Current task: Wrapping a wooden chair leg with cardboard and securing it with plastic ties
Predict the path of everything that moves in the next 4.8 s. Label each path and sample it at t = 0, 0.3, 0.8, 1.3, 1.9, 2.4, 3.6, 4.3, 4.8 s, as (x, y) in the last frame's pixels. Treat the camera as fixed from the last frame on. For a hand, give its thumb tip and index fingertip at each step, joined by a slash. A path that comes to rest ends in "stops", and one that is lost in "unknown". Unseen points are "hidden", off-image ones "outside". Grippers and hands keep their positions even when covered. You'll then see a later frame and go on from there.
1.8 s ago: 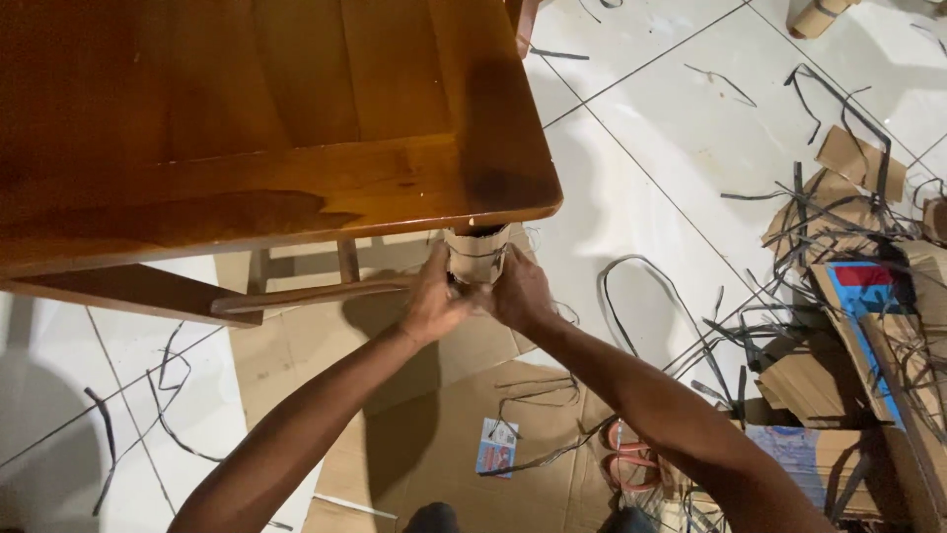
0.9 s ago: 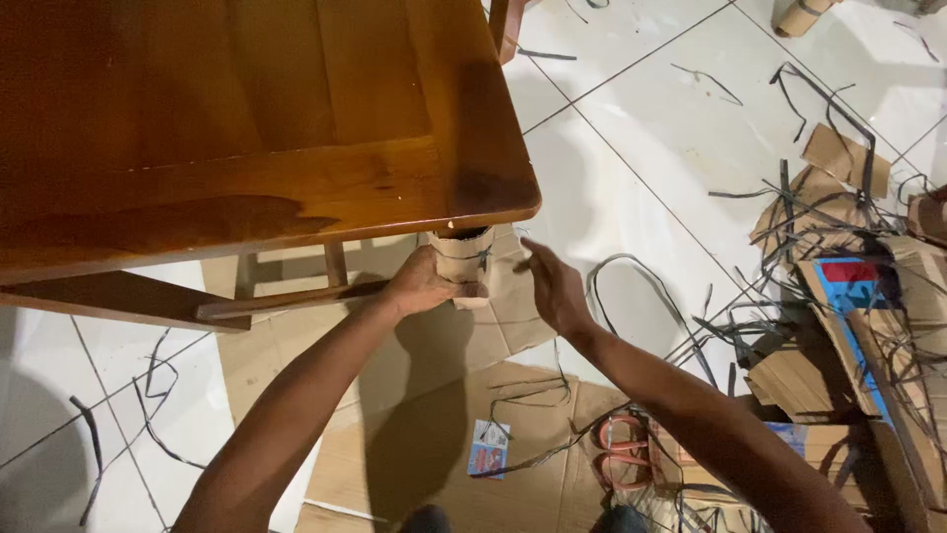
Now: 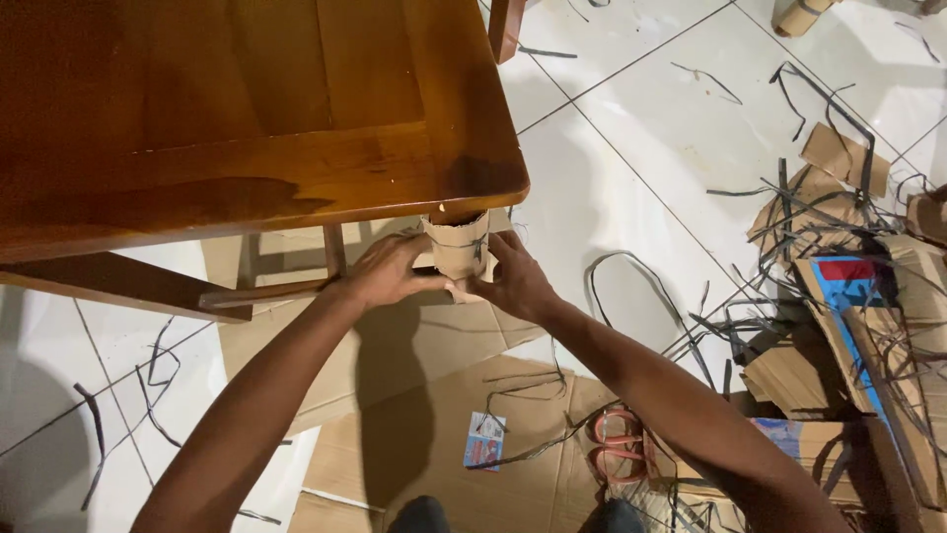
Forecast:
short black plastic tie: hidden (437, 276) (440, 281) (490, 266) (492, 279) (483, 298) (453, 297) (462, 289) (457, 284)
left hand: (452, 282)/(444, 245) (420, 277)/(423, 276) (427, 283)/(437, 290) (419, 338)/(430, 335) (451, 301)/(451, 309) (457, 301)/(456, 311) (464, 322)/(466, 312) (453, 297)/(454, 294) (435, 295)/(433, 308)
right hand: (469, 285)/(476, 245) (454, 284)/(480, 248) (448, 287)/(478, 248) (504, 290)/(494, 272) (508, 304)/(505, 304) (490, 315)/(486, 308) (449, 298)/(455, 300) (476, 299)/(469, 295) (485, 300)/(477, 295)

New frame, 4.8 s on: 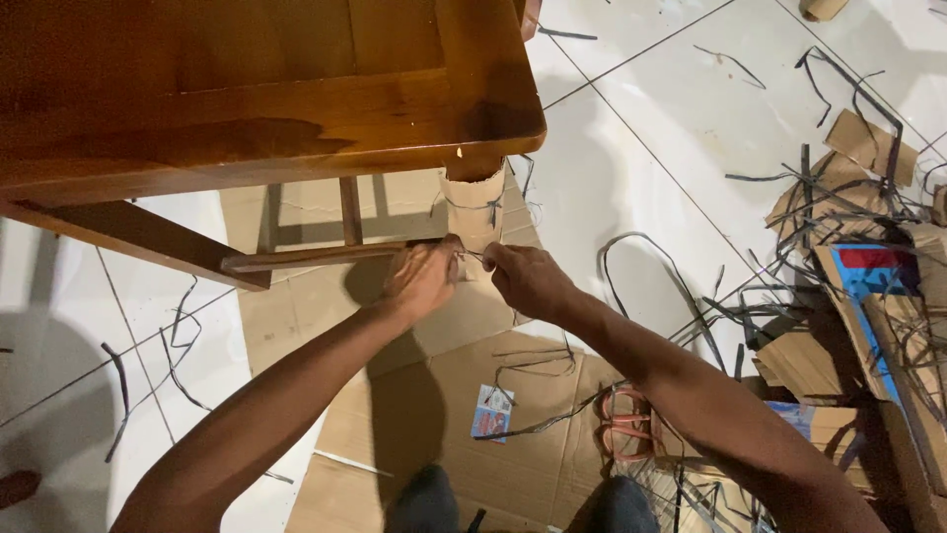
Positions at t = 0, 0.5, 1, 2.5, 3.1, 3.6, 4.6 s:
short black plastic tie: (472, 255) (483, 261) (490, 263) (488, 264) (482, 266) (489, 271) (497, 255)
left hand: (450, 264)/(448, 277) (456, 286)/(464, 288) (474, 293)/(487, 289) (477, 280)/(478, 273) (478, 280)/(476, 266) (476, 280)/(479, 276) (494, 295)/(498, 285)
right hand: (499, 272)/(491, 266) (500, 267)/(491, 268) (506, 271)/(498, 268) (498, 273)/(499, 264) (492, 272)/(486, 271) (512, 268)/(512, 271) (507, 207)/(501, 221)

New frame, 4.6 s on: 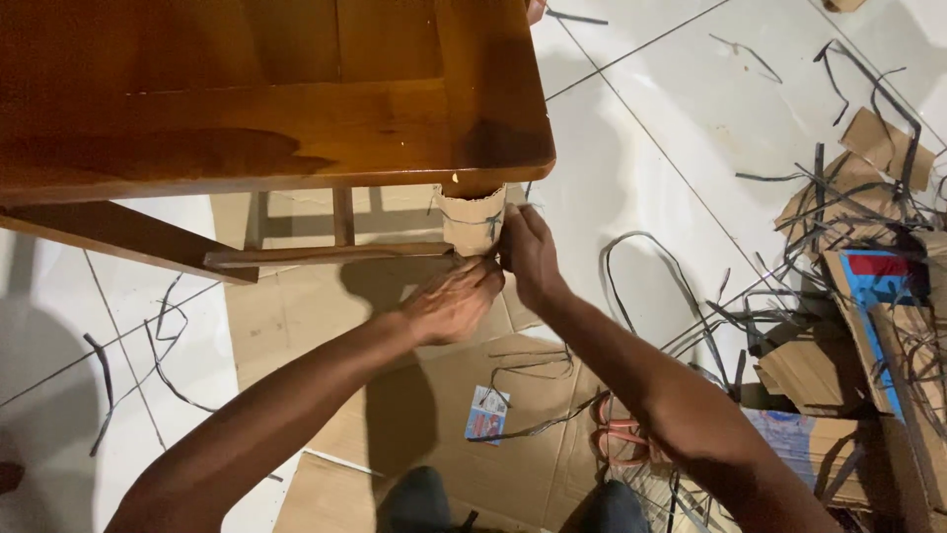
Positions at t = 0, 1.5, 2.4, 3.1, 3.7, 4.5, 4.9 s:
left hand: (493, 300)/(498, 289) (489, 280)/(498, 284) (488, 274)/(485, 272) (485, 279)/(481, 272) stops
right hand: (510, 209)/(503, 224) (508, 260)/(506, 258) (512, 276)/(504, 271) (506, 282)/(496, 282) (500, 267)/(496, 263) (501, 271)/(492, 267) (504, 272)/(496, 271)

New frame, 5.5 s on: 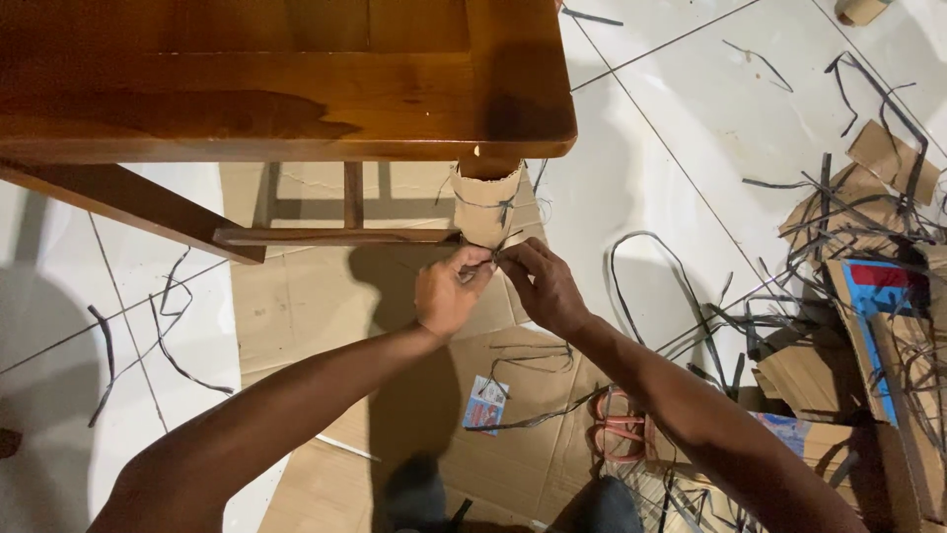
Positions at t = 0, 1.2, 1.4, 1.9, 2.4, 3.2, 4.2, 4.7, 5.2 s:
thin bent plastic strand: (531, 354) (531, 354) (531, 354) (531, 354) (531, 354) hidden (542, 347) (576, 344) (597, 389)
left hand: (490, 267)/(488, 256) (473, 262)/(469, 258) (478, 261)/(470, 259) (475, 252)/(467, 258) (473, 260)/(465, 259) (468, 280)/(470, 268) (495, 327)/(494, 318) (561, 370)/(572, 336) (570, 390)/(563, 394)
right hand: (504, 261)/(500, 260) (530, 252)/(528, 251) (523, 260)/(523, 256) (515, 269)/(517, 274) (531, 290)/(532, 292) (471, 264)/(501, 224) (579, 379)/(566, 354) (592, 353)/(590, 354) (637, 393)/(641, 398)

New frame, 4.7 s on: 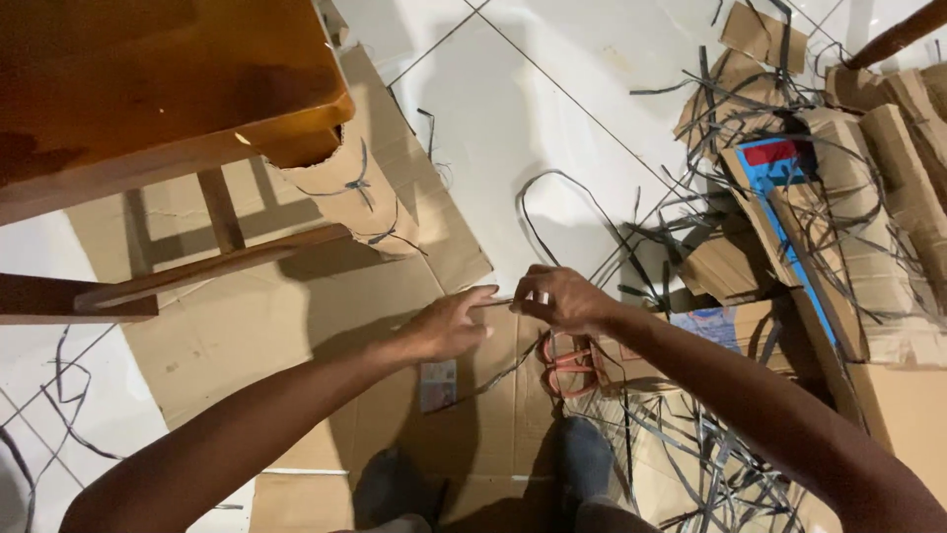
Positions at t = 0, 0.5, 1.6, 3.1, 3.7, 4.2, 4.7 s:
thin bent plastic strand: (502, 302) (537, 337) (534, 304) hidden hidden hidden hidden
left hand: (487, 334)/(494, 296) (505, 349)/(502, 354) (537, 322)/(531, 324) (494, 309)/(496, 310) (504, 299)/(509, 305) (479, 306)/(483, 312) (491, 295)/(496, 301)
right hand: (518, 307)/(517, 308) (572, 331)/(579, 334) (537, 289)/(538, 298) (646, 225)/(640, 227) (655, 200)/(681, 185) (676, 188)/(683, 201) (690, 191)/(678, 210)

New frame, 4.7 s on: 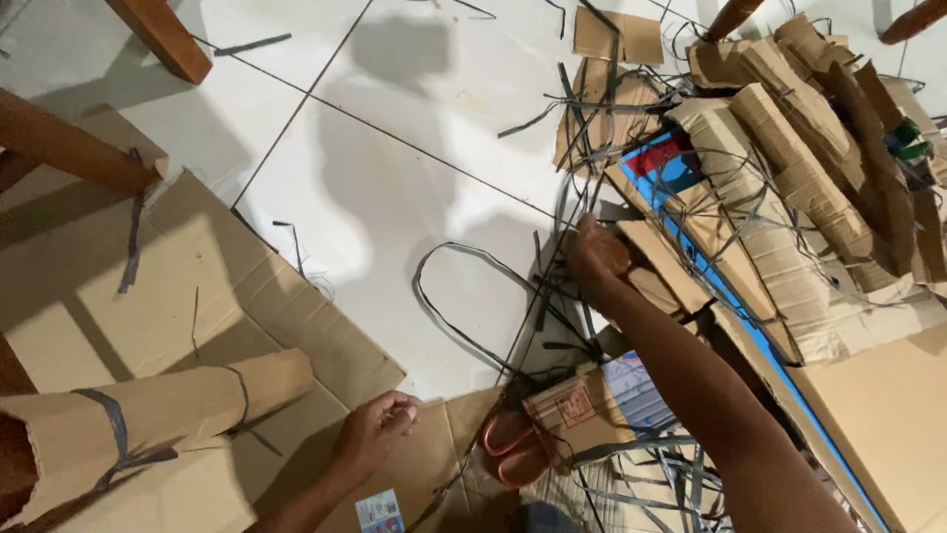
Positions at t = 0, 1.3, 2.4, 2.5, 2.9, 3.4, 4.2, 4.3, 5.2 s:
long black plastic tie: (571, 225) (381, 455) (334, 467) (331, 460) (316, 461) (334, 313) (292, 342) (287, 344) (296, 417)
left hand: (411, 412)/(421, 412) (368, 457)/(361, 461) (298, 491)/(309, 500) (286, 505)/(288, 507) (308, 469)/(307, 475) (247, 425)/(254, 426) (224, 393)/(230, 405) (256, 401)/(263, 418) (293, 420)/(301, 425)
right hand: (590, 222)/(587, 241) (402, 468)/(408, 466) (359, 451)/(362, 447) (375, 435)/(379, 428) (326, 464)/(325, 459) (348, 315)/(349, 312) (280, 344)/(297, 339) (291, 350)/(305, 342) (303, 439)/(294, 427)

